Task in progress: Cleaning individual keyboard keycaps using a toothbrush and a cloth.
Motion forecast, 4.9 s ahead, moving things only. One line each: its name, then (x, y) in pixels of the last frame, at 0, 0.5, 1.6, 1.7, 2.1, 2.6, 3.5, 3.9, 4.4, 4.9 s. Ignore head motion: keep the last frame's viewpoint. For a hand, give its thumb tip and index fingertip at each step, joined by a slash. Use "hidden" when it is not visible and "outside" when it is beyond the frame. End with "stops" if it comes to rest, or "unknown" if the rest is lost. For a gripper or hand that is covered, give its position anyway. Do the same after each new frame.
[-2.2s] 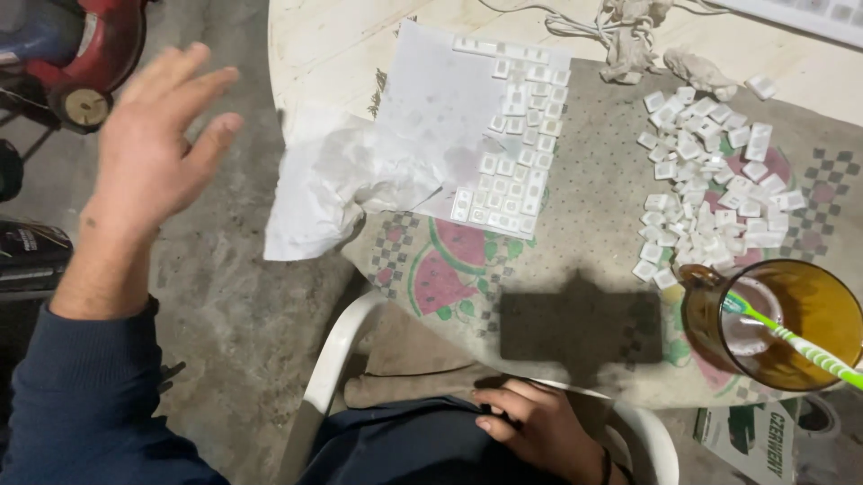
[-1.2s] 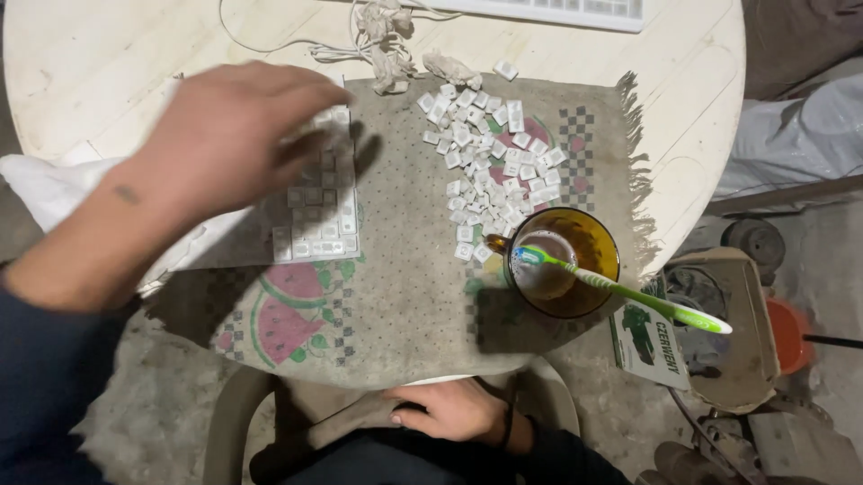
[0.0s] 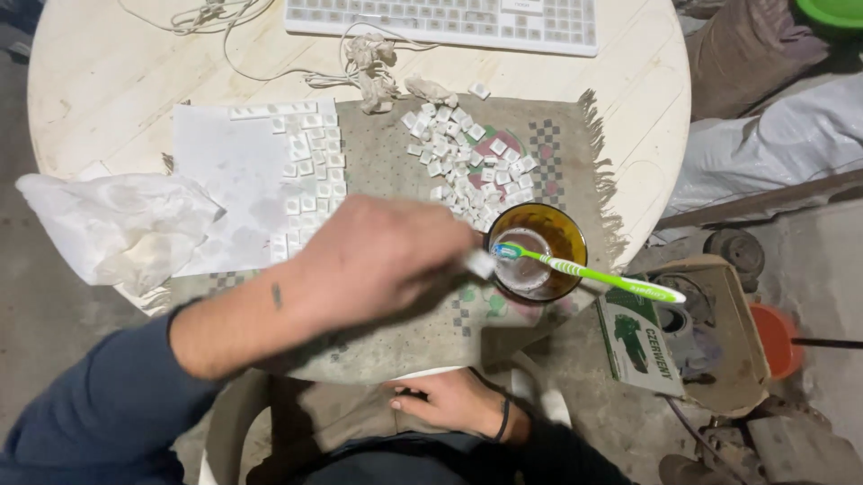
white keycap: (480, 264) outside (368, 461) (359, 465) (364, 473) (390, 443) (547, 420) (543, 446) (514, 422) (396, 409)
green and white toothbrush: (588, 272) (588, 272) (570, 271) (570, 261) (549, 245) (537, 268) (546, 398) (544, 422) (523, 393) (452, 339)
left hand: (455, 263)/(450, 253) outside (371, 478)/(376, 440) (360, 477)/(361, 439) outside/(363, 449) (385, 459)/(390, 421) (544, 432)/(550, 406) (540, 454)/(544, 429) (513, 434)/(518, 405) (409, 424)/(409, 395)
right hand: (395, 405)/(387, 383) outside/(486, 462) (590, 383)/(586, 330) (589, 372)/(584, 317) (567, 321)/(565, 297) (584, 355)/(570, 325) (581, 467)/(584, 453) (594, 482)/(599, 477) (572, 464)/(570, 461) (477, 443)/(468, 435)

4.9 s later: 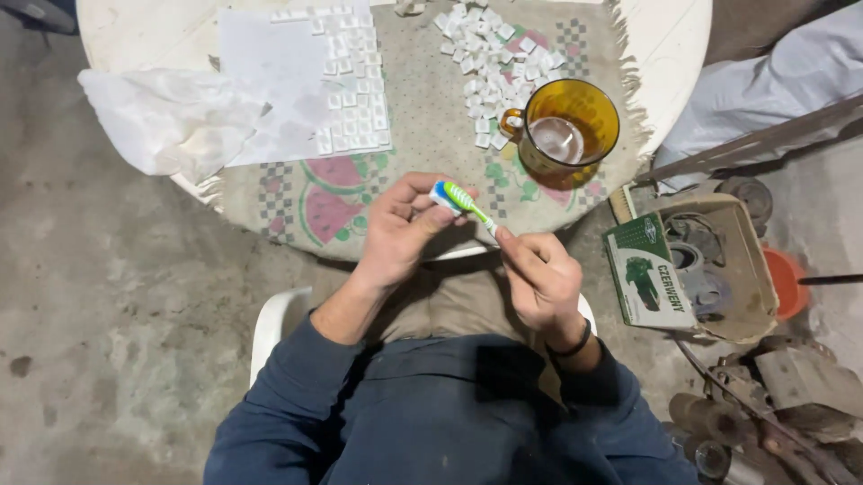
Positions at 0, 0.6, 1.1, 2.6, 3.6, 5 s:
white keycap: (442, 201) (447, 183) (466, 207) (453, 202) (453, 207) (469, 219)
green and white toothbrush: (481, 218) (488, 221) (492, 217) (491, 232) (504, 230) (498, 226)
left hand: (452, 216)/(453, 196) (451, 197)/(468, 176) (458, 211)/(473, 190) (450, 216)/(453, 190) (452, 218)/(450, 196) (458, 229)/(451, 209)
right hand: (509, 257)/(502, 234) (508, 254)/(506, 234) (509, 252)/(511, 230) (523, 263)/(515, 241) (524, 266)/(523, 246) (515, 263)/(516, 241)

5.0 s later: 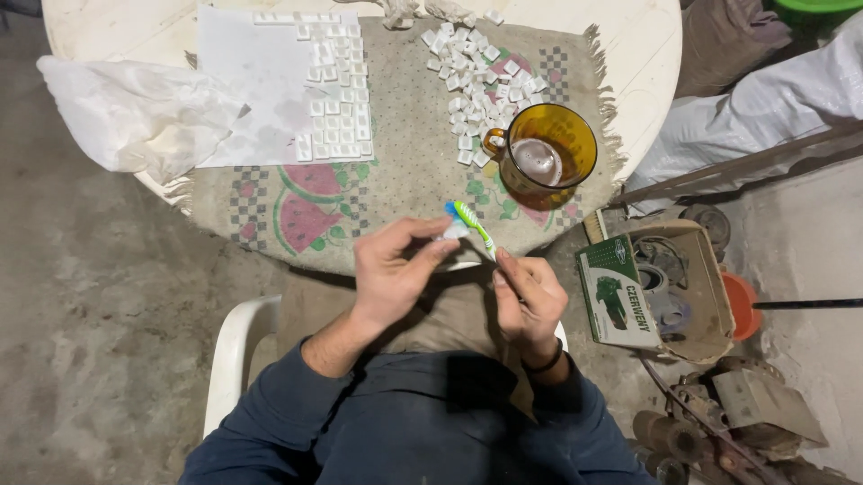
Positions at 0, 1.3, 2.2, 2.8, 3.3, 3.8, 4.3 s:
white keycap: (456, 229) (429, 198) (427, 208) (432, 209) (422, 203) (417, 214) (413, 210)
green and white toothbrush: (483, 236) (465, 233) (468, 240) (468, 240) (462, 239) (459, 250) (464, 246)
left hand: (444, 239)/(438, 219) (433, 216)/(447, 195) (426, 221)/(439, 205) (430, 222)/(445, 207) (428, 216)/(442, 201) (422, 232)/(442, 214) (413, 222)/(430, 202)
right hand: (499, 273)/(501, 251) (484, 273)/(484, 249) (484, 276)/(484, 256) (482, 276)/(485, 257) (478, 276)/(482, 257) (476, 282)/(480, 266) (477, 285)/(480, 267)

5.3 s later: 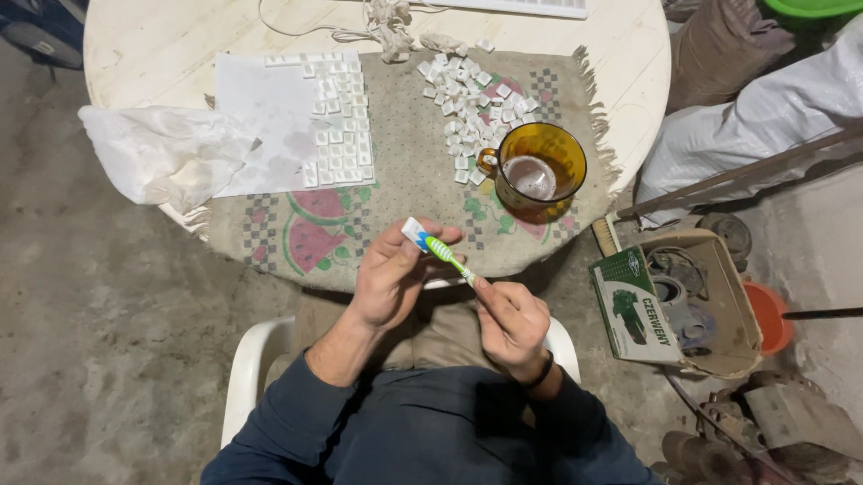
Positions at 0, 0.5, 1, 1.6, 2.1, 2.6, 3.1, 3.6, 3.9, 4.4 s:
white keycap: (413, 232) (442, 258) (403, 236) (436, 262) (428, 247) (409, 233) (412, 248) (432, 246) (423, 244) (423, 251)
green and white toothbrush: (457, 265) (460, 264) (481, 274) (456, 268) (460, 262) (450, 260) (458, 270) (464, 259) (453, 261) (452, 262)
left hand: (413, 245)/(442, 234) (435, 259)/(459, 249) (398, 244)/(421, 232) (431, 261)/(453, 251) (430, 261)/(430, 244) (420, 246)/(416, 220) (430, 267)/(428, 245) (427, 258)/(443, 227) (419, 253)/(435, 234) (422, 256)/(431, 233)
right hand: (482, 296)/(481, 278) (480, 293)/(479, 277) (497, 299)/(497, 286) (478, 296)/(478, 281) (478, 295)/(479, 277) (473, 298)/(472, 277) (478, 302)/(477, 283) (479, 294)/(482, 273) (474, 303)/(472, 276) (474, 302)/(472, 277)

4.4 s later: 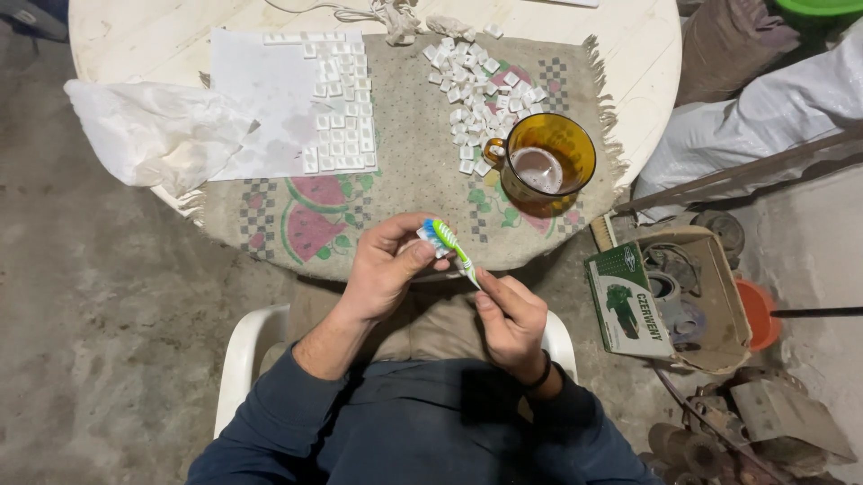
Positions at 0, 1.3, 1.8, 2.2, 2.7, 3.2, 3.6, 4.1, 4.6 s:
white keycap: (431, 241) (421, 235) (434, 227) (425, 212) (433, 213) (438, 231) (430, 228) (434, 239) (420, 241)
green and white toothbrush: (460, 253) (463, 254) (474, 246) (468, 246) (465, 251) (468, 260) (464, 262) (464, 267) (454, 273)
left hand: (430, 246)/(440, 223) (435, 253)/(432, 229) (435, 242)/(441, 205) (431, 225)/(438, 199) (436, 229)/(453, 196) (448, 250)/(467, 228) (435, 247)/(460, 222) (444, 257)/(466, 233) (423, 257)/(447, 232)
right hand: (481, 295)/(480, 269) (487, 288)/(486, 264) (497, 280)/(499, 259) (495, 282)/(496, 261) (487, 291)/(488, 265) (484, 293)/(488, 270) (482, 295)/(486, 275) (481, 297)/(486, 277) (470, 302)/(475, 283)

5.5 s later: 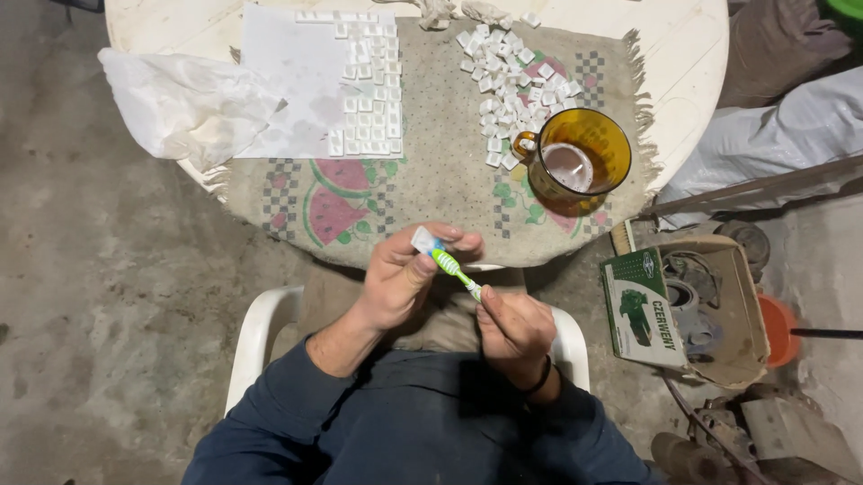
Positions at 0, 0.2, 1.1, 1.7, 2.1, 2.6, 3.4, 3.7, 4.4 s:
white keycap: (423, 241) (423, 242) (423, 263) (422, 240) (425, 239) (417, 250) (344, 245) (283, 253) (171, 253)
green and white toothbrush: (464, 279) (465, 282) (463, 289) (466, 275) (469, 278) (461, 289) (620, 180) stops
left hand: (429, 258)/(454, 234) (431, 260)/(457, 237) (429, 283)/(455, 267) (421, 258)/(450, 239) (436, 264)/(463, 246) (430, 279)/(459, 264) (333, 262)/(371, 237) (283, 269)/(305, 241) (182, 265)/(176, 232)
right hand: (480, 300)/(485, 288) (483, 297)/(490, 293) (484, 317)/(488, 302) (483, 305)/(487, 290) (485, 308)/(491, 295) (482, 313)/(489, 304) (650, 199)/(665, 180) (464, 217)/(471, 171) (240, 103)/(257, 95)

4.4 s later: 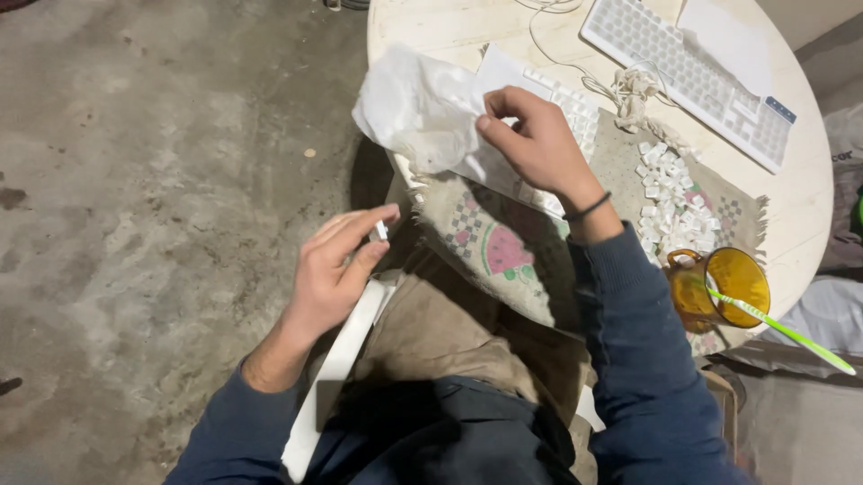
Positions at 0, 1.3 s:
crumpled white cloth: (421, 110) (587, 361)
left hand: (387, 246)/(395, 215) (608, 317)/(613, 299)
right hand: (481, 124)/(487, 121) (615, 348)/(597, 314)

